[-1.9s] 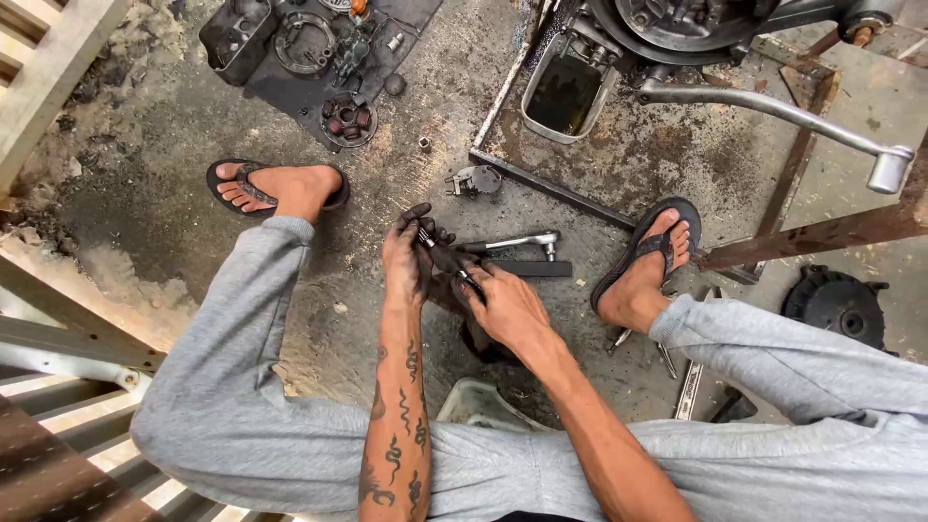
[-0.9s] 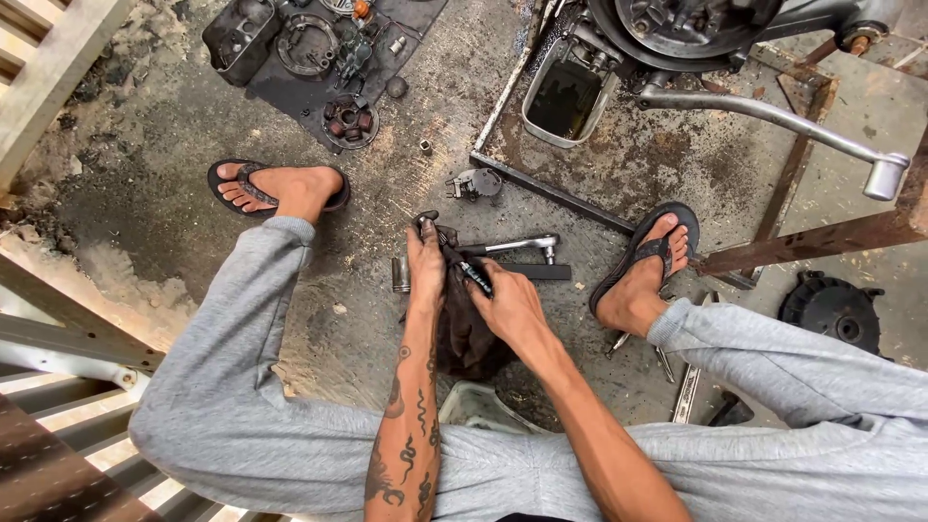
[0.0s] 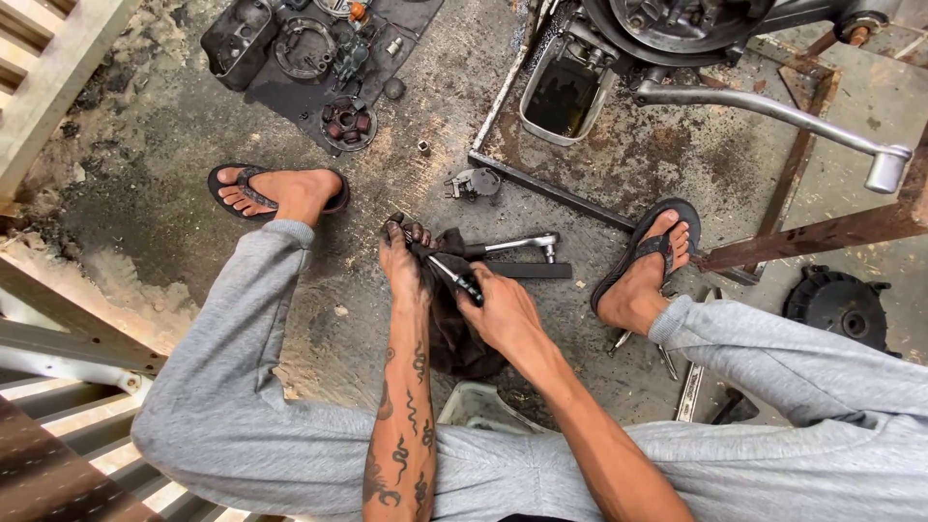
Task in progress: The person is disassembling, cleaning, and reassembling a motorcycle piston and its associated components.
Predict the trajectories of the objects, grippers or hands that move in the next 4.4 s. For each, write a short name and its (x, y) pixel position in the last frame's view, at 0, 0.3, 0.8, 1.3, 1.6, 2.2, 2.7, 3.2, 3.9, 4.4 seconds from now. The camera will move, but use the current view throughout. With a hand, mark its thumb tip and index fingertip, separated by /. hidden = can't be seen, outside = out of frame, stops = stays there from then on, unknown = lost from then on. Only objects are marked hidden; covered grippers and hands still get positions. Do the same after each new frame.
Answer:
steel piston pin: (407, 233) (408, 234) (412, 233) (423, 232) (431, 234) (442, 241) (443, 245) (443, 250) hidden hidden
left hand: (392, 225)/(399, 218) (393, 223)/(400, 219) (394, 223)/(400, 219) (410, 220)/(416, 209) (414, 224)/(422, 215) (436, 230)/(441, 224) (428, 220)/(435, 245) (430, 218)/(442, 250) (404, 226)/(423, 248) (429, 222)/(442, 245)
right hand: (458, 297)/(468, 275) (454, 291)/(458, 277) (469, 286)/(470, 280) (463, 278)/(469, 278) (463, 280)/(469, 278) (468, 283)/(477, 290) stops

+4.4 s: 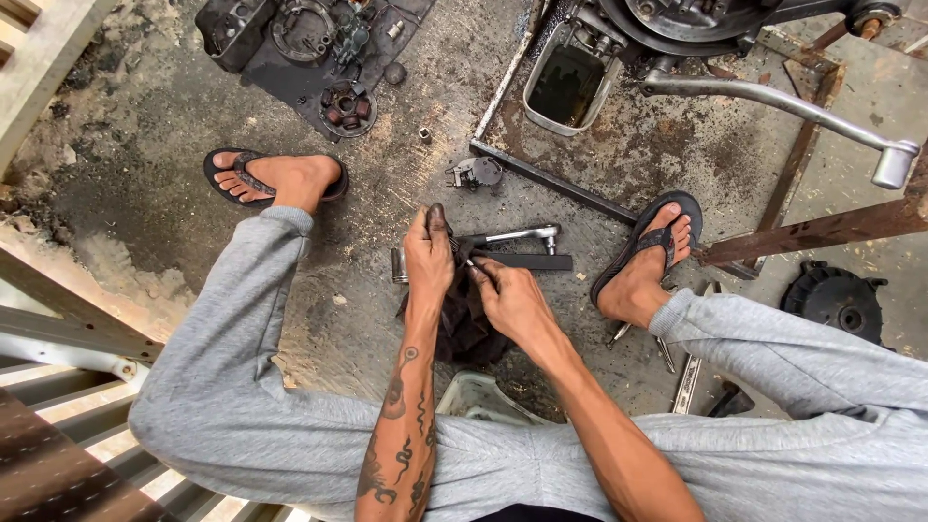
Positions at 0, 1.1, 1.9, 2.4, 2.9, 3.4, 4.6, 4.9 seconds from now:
blue-handled screwdriver: (476, 268) (464, 289) (470, 274) (478, 271) (478, 269) (482, 277) (492, 268) (493, 264)
steel piston pin: hidden (419, 234) (440, 240) (456, 243) (465, 251) (419, 239) (443, 205) (441, 214)
left hand: (432, 210)/(445, 234) (407, 203)/(421, 224) (424, 202)/(441, 230) (444, 212)/(453, 236) (458, 214)/(464, 238) (410, 203)/(425, 227) (442, 213)/(427, 183) (434, 211)/(441, 208)
right hand: (475, 273)/(468, 275) (464, 297)/(467, 290) (466, 274)/(471, 275) (477, 270)/(482, 268) (475, 275)/(481, 269) (473, 274)/(483, 290) (480, 266)/(493, 284) (482, 261)/(491, 272)

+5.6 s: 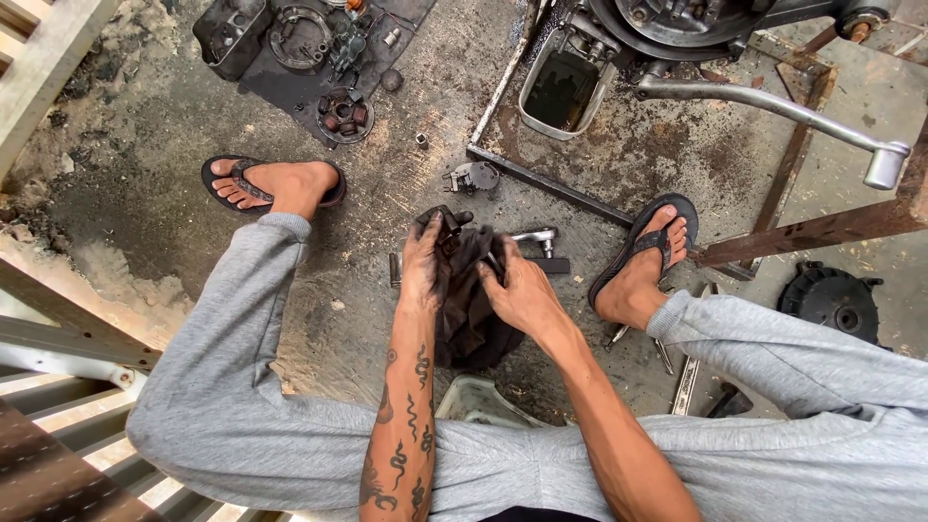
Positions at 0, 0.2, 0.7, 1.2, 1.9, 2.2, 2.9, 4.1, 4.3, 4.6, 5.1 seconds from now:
blue-handled screwdriver: (496, 265) (497, 264) (486, 263) (489, 261) (484, 292) (467, 279) (471, 299) (476, 271) stops
dark oily rag: (470, 307) (471, 304) (463, 307) (466, 312) (465, 326) (456, 320) (448, 324) (469, 322) (466, 332) stops
steel piston pin: (448, 220) (449, 222) (430, 213) (455, 225) (443, 224) (416, 238) (423, 240) (453, 247) hidden hidden hidden
left hand: (440, 211)/(443, 212) (439, 216)/(439, 217) (417, 204)/(412, 199) (440, 215)/(431, 201) (438, 216)/(428, 208) (393, 206)/(401, 214) (400, 199)/(427, 229) (440, 213)/(452, 240) (448, 223)/(453, 251) (468, 216)/(465, 242) (465, 220)/(459, 250)
right hand: (480, 265)/(490, 240) (490, 267)/(505, 237) (476, 260)/(475, 251) (483, 264)/(482, 261) (463, 298)/(468, 259) (459, 292)/(467, 271) (462, 277)/(449, 279) (474, 283)/(483, 260) (464, 295)/(471, 259) (471, 279)/(477, 267) (471, 284)/(479, 271)

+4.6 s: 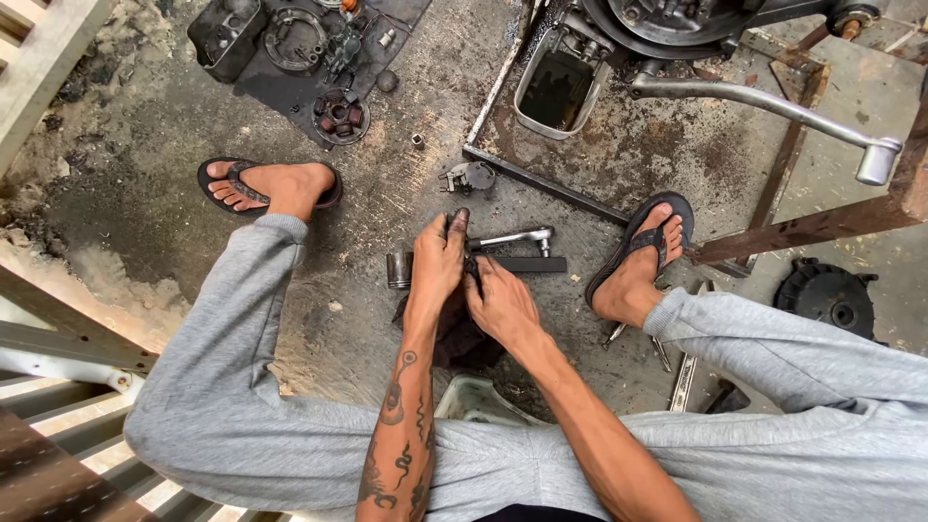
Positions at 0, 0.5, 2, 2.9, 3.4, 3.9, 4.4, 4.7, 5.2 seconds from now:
blue-handled screwdriver: (474, 271) (471, 274) (504, 280) (471, 277) (505, 294) (510, 287) (515, 284) (530, 271) (540, 267)
dark oily rag: (461, 326) (460, 329) (465, 312) (462, 307) (473, 325) (475, 328) (478, 324) (475, 308) (471, 298)
steel piston pin: hidden hidden (431, 235) (437, 232) (468, 240) (503, 249) (496, 236) (491, 231) (514, 219)
left hand: (462, 214)/(459, 240) (459, 218)/(454, 249) (408, 207)/(435, 229) (419, 204)/(437, 220) (491, 228)/(478, 212) (520, 258)/(512, 234) (514, 242)/(506, 221) (490, 242)/(484, 217) (432, 217)/(441, 211)
right hand: (466, 277)/(472, 265) (466, 282)/(474, 269) (496, 294)/(507, 269) (461, 283)/(453, 258) (494, 244)/(489, 253) (502, 259)/(506, 256) (506, 242)/(506, 248) (504, 229)/(506, 222) (533, 217)/(531, 220)

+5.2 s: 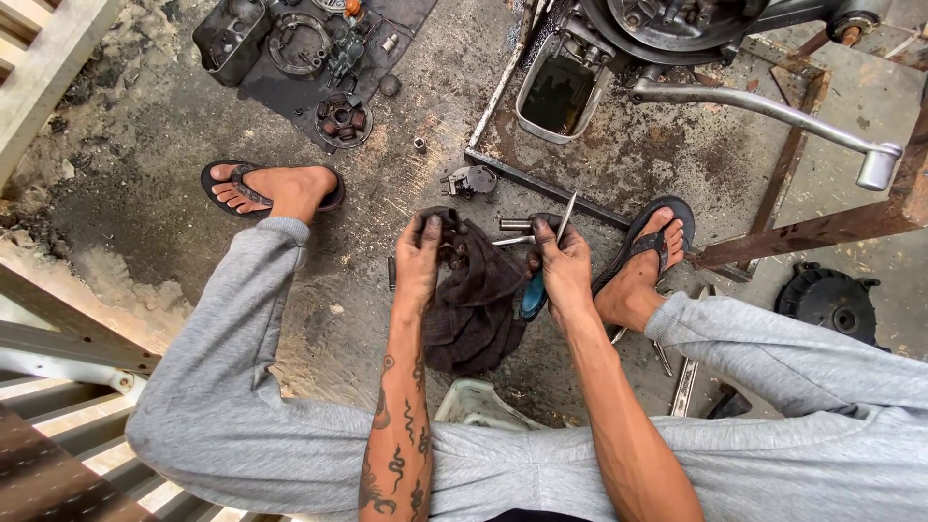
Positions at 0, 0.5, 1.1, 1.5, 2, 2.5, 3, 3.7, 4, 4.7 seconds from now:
blue-handled screwdriver: (542, 271) (534, 273) (511, 287) (519, 252) (526, 269) (534, 279) (544, 262) (546, 260) (528, 250) (509, 254)
dark oily rag: (473, 302) (475, 303) (470, 307) (479, 316) (478, 311) (480, 308) (482, 311) (479, 315) stops
steel piston pin: (516, 223) (502, 232) (498, 259) (495, 236) (497, 241) (504, 241) (510, 233) (508, 244) (495, 256) (482, 246)
left hand: (434, 221)/(443, 215) (437, 217)/(445, 212) (457, 221)/(457, 222) (483, 231)/(488, 236) (490, 240)/(494, 242) (467, 223)/(458, 216) (481, 230)/(483, 221) (504, 256)/(505, 247) (492, 241)/(495, 230) (484, 229)/(485, 219)
right hand: (535, 221)/(534, 225) (523, 226)/(522, 229) (509, 230)/(501, 248) (482, 249)/(494, 228) (503, 240)/(503, 254) (510, 249)/(504, 230) (522, 230)/(529, 220) (513, 235)/(515, 221) (494, 258)/(504, 242) (483, 271)/(495, 222)

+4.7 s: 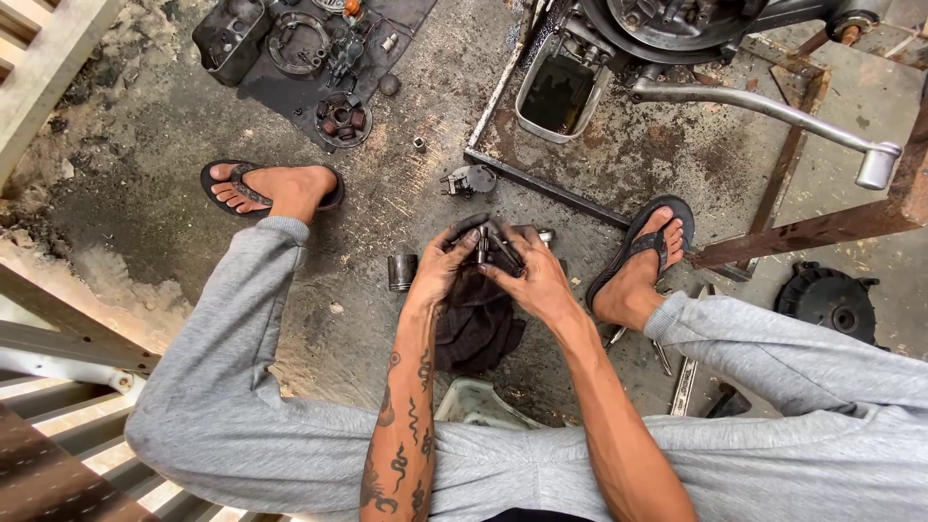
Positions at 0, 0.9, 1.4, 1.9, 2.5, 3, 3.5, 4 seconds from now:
blue-handled screwdriver: (509, 254) (517, 250) (512, 254) (512, 250) (508, 302) (525, 317) (500, 297) (495, 274)
dark oily rag: (477, 316) (484, 316) (484, 319) (482, 317) (476, 297) (478, 299) (474, 300) (471, 303)
steel piston pin: (483, 245) (486, 242) (481, 236) (477, 241) (444, 242) (445, 251) (446, 238) (451, 232)
left hand: (484, 228)/(485, 218) (471, 225)/(470, 230) (469, 223)/(470, 225) (472, 229)/(475, 239) (432, 230)/(439, 236) (438, 241)/(439, 240) (434, 227)/(433, 233) (439, 215)/(429, 216)
right hand: (484, 270)/(496, 221) (490, 252)/(503, 235) (487, 254)/(499, 226) (481, 252)/(492, 225) (495, 307)/(508, 295) (505, 317)/(509, 310) (487, 285)/(485, 270) (482, 276)/(480, 270)

